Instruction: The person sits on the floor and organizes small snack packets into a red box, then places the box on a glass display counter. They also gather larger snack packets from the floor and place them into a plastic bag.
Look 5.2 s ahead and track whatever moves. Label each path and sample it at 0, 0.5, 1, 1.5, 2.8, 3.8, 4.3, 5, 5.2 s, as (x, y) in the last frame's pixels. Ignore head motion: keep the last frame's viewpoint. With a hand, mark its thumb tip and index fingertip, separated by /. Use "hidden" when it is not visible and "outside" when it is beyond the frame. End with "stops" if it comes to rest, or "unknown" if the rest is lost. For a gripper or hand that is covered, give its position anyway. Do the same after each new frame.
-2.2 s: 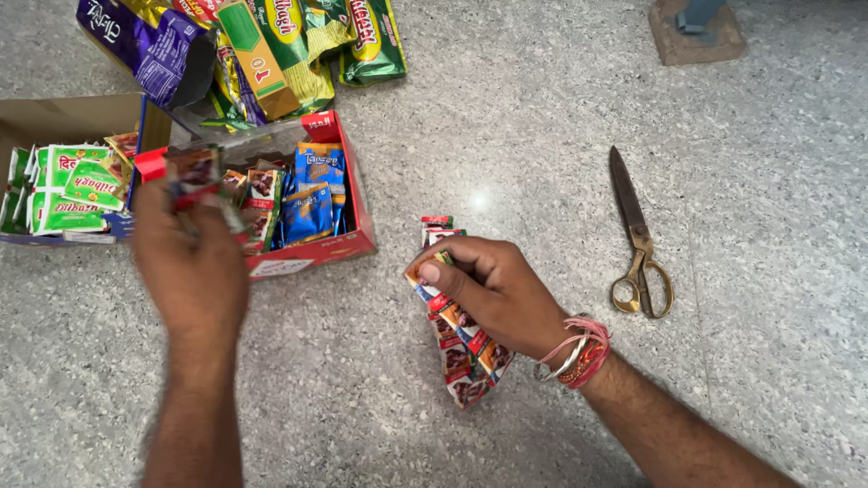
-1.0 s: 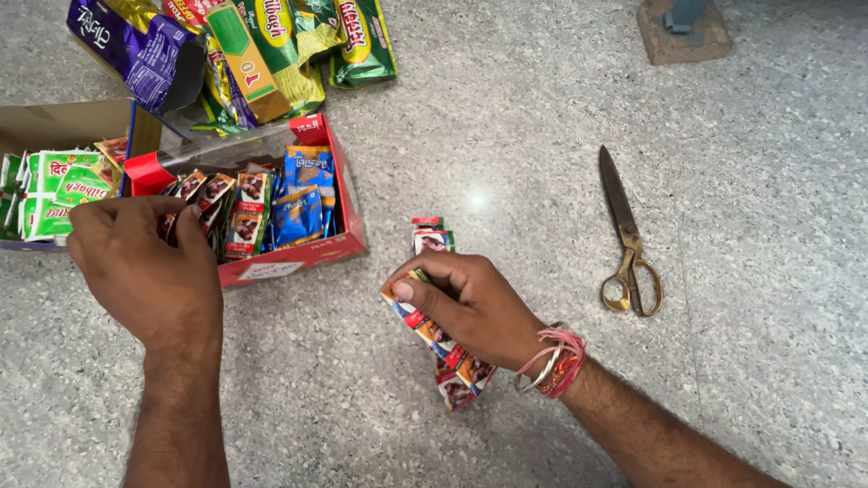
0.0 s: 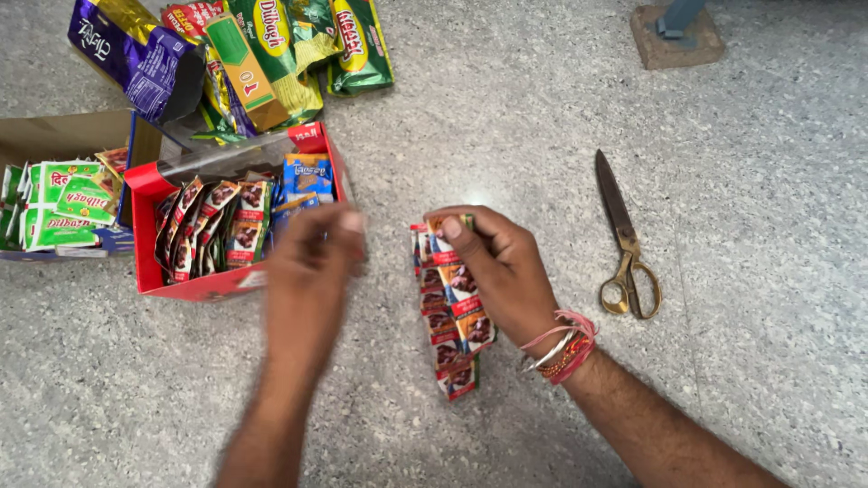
strip of red and green snack sachets: (458, 291) (454, 286) (410, 275) (399, 281) (391, 281) stops
left hand: (352, 225)/(350, 215) (440, 266)/(436, 237) (365, 219)/(397, 213) (338, 210)/(373, 198) (338, 217)/(361, 208) (367, 221)/(386, 205) (370, 230)/(385, 218) stops
right hand: (450, 223)/(428, 225) (466, 217)/(427, 218) (398, 284)/(408, 300) (399, 298)/(409, 317) (408, 290)/(398, 301) (412, 295)/(397, 293) (405, 294)/(404, 302) (403, 303)/(392, 302) (401, 302)/(395, 301)

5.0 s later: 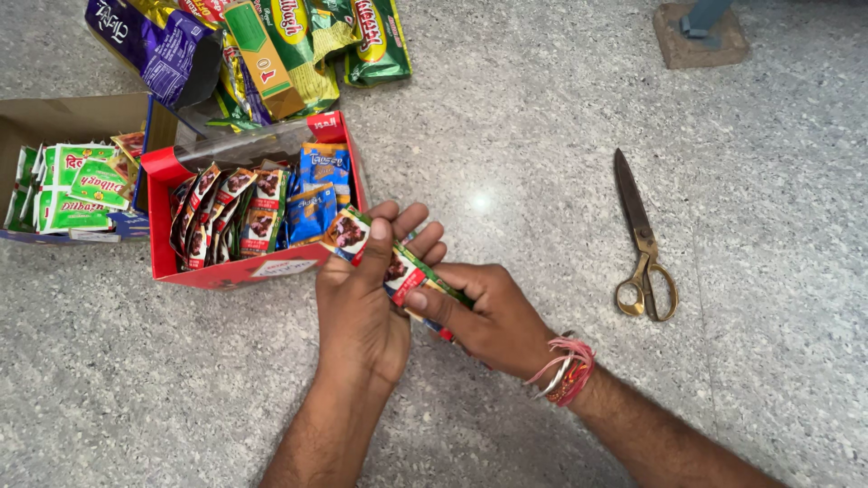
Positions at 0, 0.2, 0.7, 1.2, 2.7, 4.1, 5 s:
strip of red and green snack sachets: (401, 277) (401, 279) (405, 279) (442, 292) (417, 252) (407, 255) (403, 265)
short red and green sachet piece: hidden hidden hidden (341, 250) (348, 239) (155, 196) (161, 214)
left hand: (378, 222)/(393, 210) (378, 226)/(391, 213) (374, 219)/(387, 207) (335, 212)/(346, 201) (392, 215)/(367, 189) (167, 177)/(152, 179) (152, 227)/(118, 195)
right hand: (414, 298)/(401, 296) (412, 297)/(404, 296) (409, 318)/(409, 309) (407, 306)/(417, 307) (428, 268)/(413, 276) (423, 268)/(416, 286) (412, 278)/(412, 297)

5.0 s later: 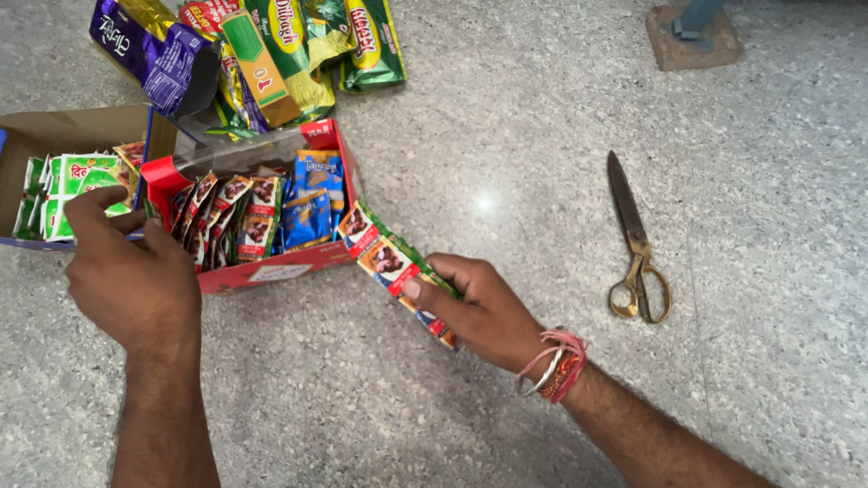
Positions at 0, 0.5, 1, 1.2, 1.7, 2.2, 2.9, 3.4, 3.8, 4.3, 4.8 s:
strip of red and green snack sachets: (399, 274) (395, 272) (394, 271) (394, 270) (394, 271) (394, 267) (403, 257) (393, 263) (387, 265) stops
short red and green sachet piece: (160, 224) (186, 206) (165, 197) (162, 190) (182, 191) hidden hidden hidden hidden hidden hidden
left hand: (151, 237)/(117, 205) (211, 217)/(182, 190) (223, 225)/(157, 195) (246, 219)/(186, 199) (252, 226)/(183, 195) (246, 215)/(130, 180) (386, 226)/(313, 171) (381, 221)/(407, 203) (365, 215)/(397, 208) (357, 215)/(385, 214) (358, 217)/(384, 218)
right hand: (407, 287)/(409, 305) (405, 287)/(409, 306) (404, 287)/(408, 307) (405, 287)/(408, 306) (404, 287)/(409, 308) (405, 284)/(410, 305) (413, 271)/(406, 286) (417, 273)/(410, 298) (413, 274)/(394, 277) (403, 277)/(398, 288) (401, 277)/(399, 293)

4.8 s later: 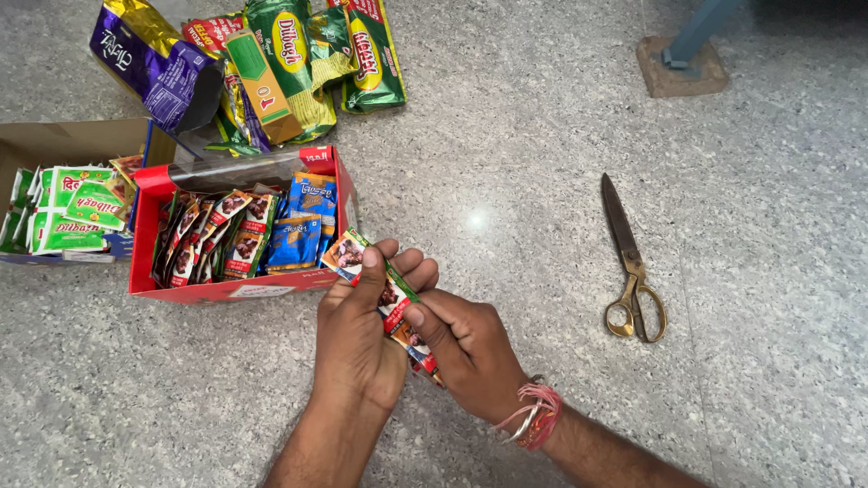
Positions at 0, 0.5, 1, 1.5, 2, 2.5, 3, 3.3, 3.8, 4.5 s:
strip of red and green snack sachets: (391, 301) (391, 299) (396, 303) (409, 322) (413, 324) (417, 322) (420, 320) (418, 321) (459, 276) (414, 296)
short red and green sachet piece: hidden hidden hidden (294, 261) (159, 210) (167, 226) (167, 222) (169, 227) hidden hidden
left hand: (368, 251)/(392, 250) (366, 246)/(396, 243) (363, 242)/(395, 237) (284, 228)/(312, 218) (165, 224)/(178, 194) (169, 233)/(147, 214) (147, 259)/(147, 249) (151, 257)/(152, 241) (465, 293)/(461, 294) (391, 255)/(408, 238)
right hand: (411, 310)/(408, 325) (404, 319)/(395, 323) (399, 328)/(397, 316) (411, 324)/(415, 330) (423, 302)/(422, 312) (418, 304)/(421, 309) (424, 303)/(424, 306) (423, 302)/(424, 305) (485, 258)/(457, 244) (425, 313)/(413, 314)

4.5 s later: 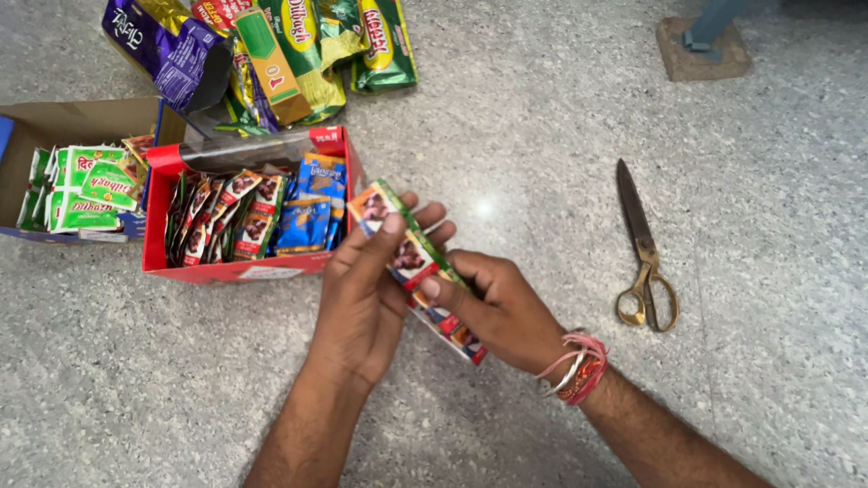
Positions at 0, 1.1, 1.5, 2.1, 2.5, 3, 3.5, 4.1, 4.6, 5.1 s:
strip of red and green snack sachets: (416, 268) (402, 277) (426, 302) (424, 306) (422, 305) (421, 306) (426, 304) (426, 304) (434, 293) (440, 260)
short red and green sachet piece: hidden hidden (332, 232) (252, 185) (261, 196) (257, 187) (257, 183) (266, 191) hidden hidden
left hand: (391, 226)/(410, 209) (381, 225)/(392, 216) (334, 218)/(347, 200) (245, 204)/(237, 194) (262, 221)/(252, 201) (258, 211)/(258, 206) (246, 214)/(250, 210) (279, 217)/(276, 208) (348, 206)/(350, 198) (424, 242)/(416, 241)
right hand: (428, 285)/(416, 287) (418, 292)/(417, 301) (430, 281)/(429, 293) (424, 281)/(420, 295) (424, 284)/(422, 298) (421, 283)/(421, 296) (428, 281)/(425, 292) (427, 281)/(422, 291) (440, 259)/(430, 266) (461, 242)/(441, 252)

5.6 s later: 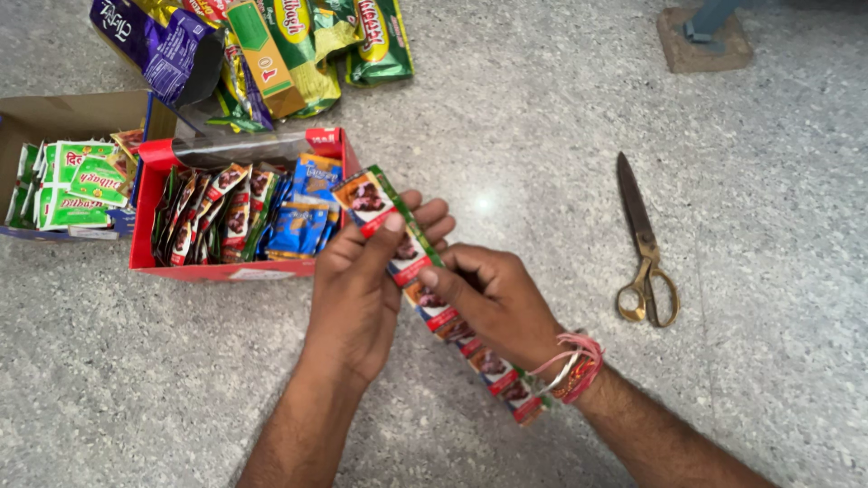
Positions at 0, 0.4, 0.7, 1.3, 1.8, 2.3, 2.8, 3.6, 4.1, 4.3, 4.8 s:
strip of red and green snack sachets: (431, 296) (428, 295) (425, 294) (424, 299) (428, 287) (460, 329) (459, 332) (460, 330) stops
short red and green sachet piece: hidden hidden hidden hidden hidden (222, 182) (240, 204) (252, 195) (253, 195) (254, 194) hidden
left hand: (391, 217)/(414, 198) (394, 219)/(413, 199) (393, 221)/(410, 203) (389, 222)/(403, 206) (383, 218)/(402, 199) (214, 206)/(213, 178) (242, 219)/(244, 221) (247, 227)/(250, 220) (270, 222)/(268, 217) (264, 219)/(258, 211) (296, 206)/(291, 201)
right hand: (427, 277)/(427, 290) (425, 282)/(413, 284) (425, 284)/(417, 290) (422, 288)/(415, 288) (418, 303)/(419, 296) (417, 303)/(422, 304) (414, 300)/(419, 301) (414, 299)/(417, 299) (414, 298)/(417, 298) (413, 297)/(417, 296) (417, 284)/(420, 288)

